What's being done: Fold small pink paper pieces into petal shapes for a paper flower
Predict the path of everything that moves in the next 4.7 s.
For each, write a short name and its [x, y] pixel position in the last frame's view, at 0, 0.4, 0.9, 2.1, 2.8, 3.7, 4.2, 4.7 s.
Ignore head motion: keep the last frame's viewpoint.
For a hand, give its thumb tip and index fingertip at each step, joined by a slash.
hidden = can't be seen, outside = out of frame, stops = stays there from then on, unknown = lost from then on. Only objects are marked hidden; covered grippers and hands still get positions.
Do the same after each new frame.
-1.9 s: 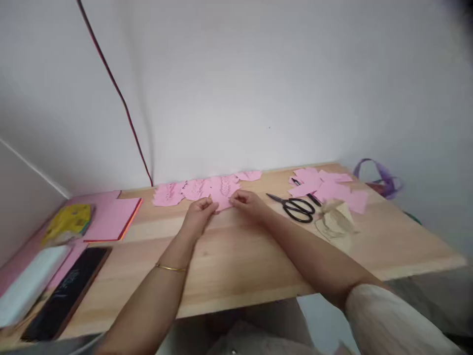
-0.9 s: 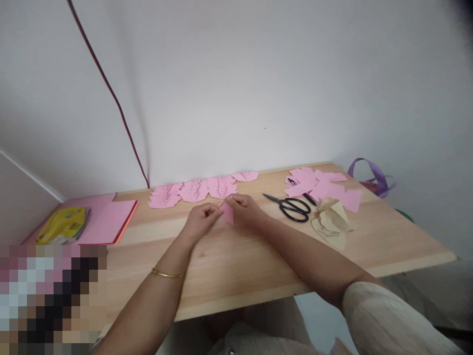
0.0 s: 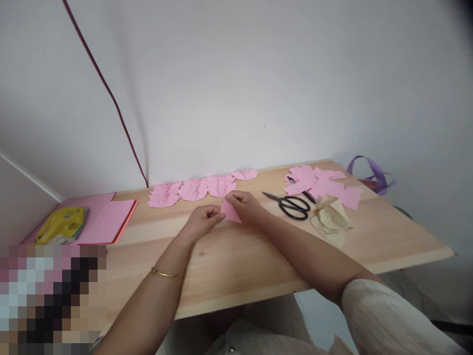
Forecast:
small folded pink paper piece: [230, 211] [220, 201] [216, 202] [217, 198] [216, 200] [220, 201] [218, 205] [220, 209]
left hand: [226, 215]/[218, 221] [220, 207]/[214, 213] [221, 210]/[217, 213] [218, 206]/[213, 213] [220, 208]/[217, 213] [217, 204]/[214, 202] [215, 202]/[217, 200] [220, 205]/[220, 206]
right hand: [228, 196]/[233, 205] [223, 207]/[232, 209] [230, 193]/[233, 199] [234, 189]/[236, 193] [220, 209]/[224, 210] [220, 211]/[217, 213] [225, 202]/[227, 203] [223, 207]/[225, 208]

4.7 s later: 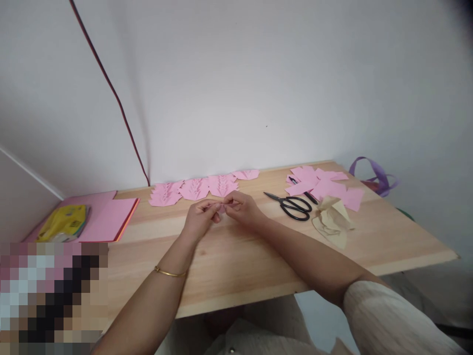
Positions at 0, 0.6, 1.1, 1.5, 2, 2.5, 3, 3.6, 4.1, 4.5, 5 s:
small folded pink paper piece: [221, 209] [220, 204] [219, 204] [222, 209] [216, 201] [216, 199] [216, 200] [216, 199] [217, 200] stops
left hand: [221, 205]/[221, 206] [215, 201]/[215, 204] [213, 200]/[211, 189] [215, 207]/[222, 206] [194, 201]/[198, 199] [219, 206]/[217, 210] [221, 207]/[218, 211] [220, 206]/[215, 211] [222, 208]/[218, 213] [212, 201]/[207, 207] [218, 203]/[213, 205]
right hand: [224, 206]/[226, 208] [232, 202]/[231, 202] [231, 201]/[231, 203] [229, 205]/[227, 207] [235, 199]/[234, 199] [229, 197]/[229, 197] [233, 192]/[236, 196] [226, 200]/[231, 204] [223, 206]/[227, 208] [223, 208]/[228, 212] [222, 210]/[222, 210]

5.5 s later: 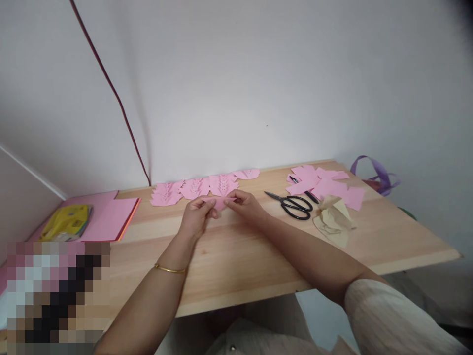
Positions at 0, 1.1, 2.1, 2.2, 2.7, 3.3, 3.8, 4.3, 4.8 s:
small folded pink paper piece: [220, 203] [215, 204] [217, 200] [217, 200] [214, 212] [197, 229] [201, 229] [209, 223] [209, 226]
left hand: [217, 201]/[216, 202] [209, 195]/[207, 205] [213, 200]/[206, 209] [213, 200]/[207, 209] [209, 213]/[202, 222] [194, 231]/[190, 238] [199, 232]/[193, 236] [212, 228]/[208, 227] [214, 229]/[209, 226]
right hand: [225, 202]/[228, 204] [229, 203]/[230, 206] [232, 196]/[234, 201] [232, 193]/[234, 199] [233, 190]/[234, 197] [231, 192]/[234, 199] [235, 191]/[234, 200] [213, 225]/[215, 220] [214, 225]/[215, 220]

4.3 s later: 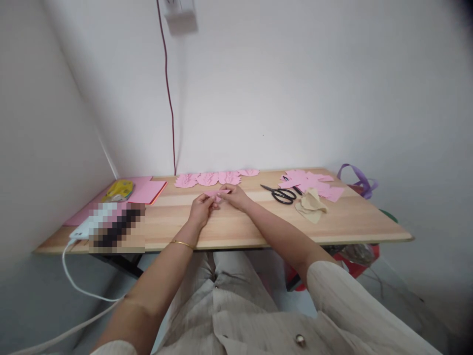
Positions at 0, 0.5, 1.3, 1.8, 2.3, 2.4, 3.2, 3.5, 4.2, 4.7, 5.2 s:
small folded pink paper piece: [215, 195] [215, 199] [215, 199] [216, 201] [217, 201] [217, 200] [222, 203] [223, 205] [219, 198] [228, 206] [219, 196]

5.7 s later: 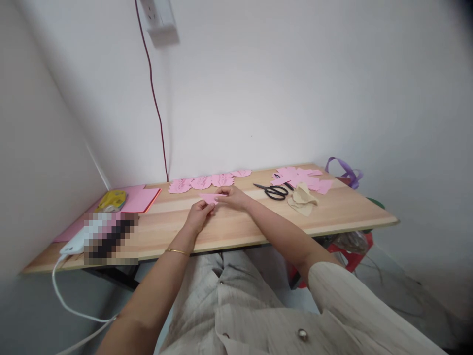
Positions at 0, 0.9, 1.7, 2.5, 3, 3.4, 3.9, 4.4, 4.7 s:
right hand: [216, 201]/[216, 199] [222, 190]/[223, 191] [215, 200]/[217, 199] [227, 182]/[229, 185] [218, 206]/[213, 204] [222, 201]/[220, 200] [235, 184]/[235, 185] [216, 204]/[214, 204] [216, 207]/[212, 206]

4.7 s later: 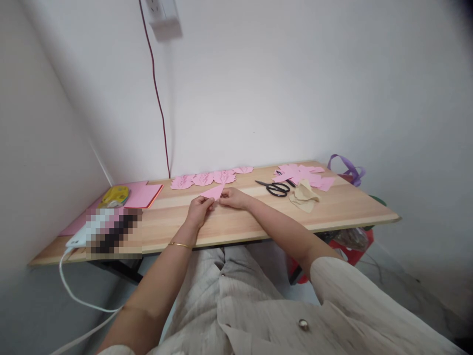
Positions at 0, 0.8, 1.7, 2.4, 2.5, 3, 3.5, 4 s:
left hand: [215, 199]/[211, 204] [209, 196]/[205, 196] [214, 198]/[213, 198] [212, 197]/[209, 198] [213, 198]/[212, 199] [212, 198]/[209, 199] [210, 196]/[207, 198] [206, 193]/[207, 197]
right hand: [219, 203]/[214, 202] [217, 201]/[215, 198] [215, 199]/[215, 198] [225, 194]/[222, 193] [219, 197]/[218, 196] [228, 193]/[226, 194] [220, 195]/[220, 197] [220, 195]/[222, 195]

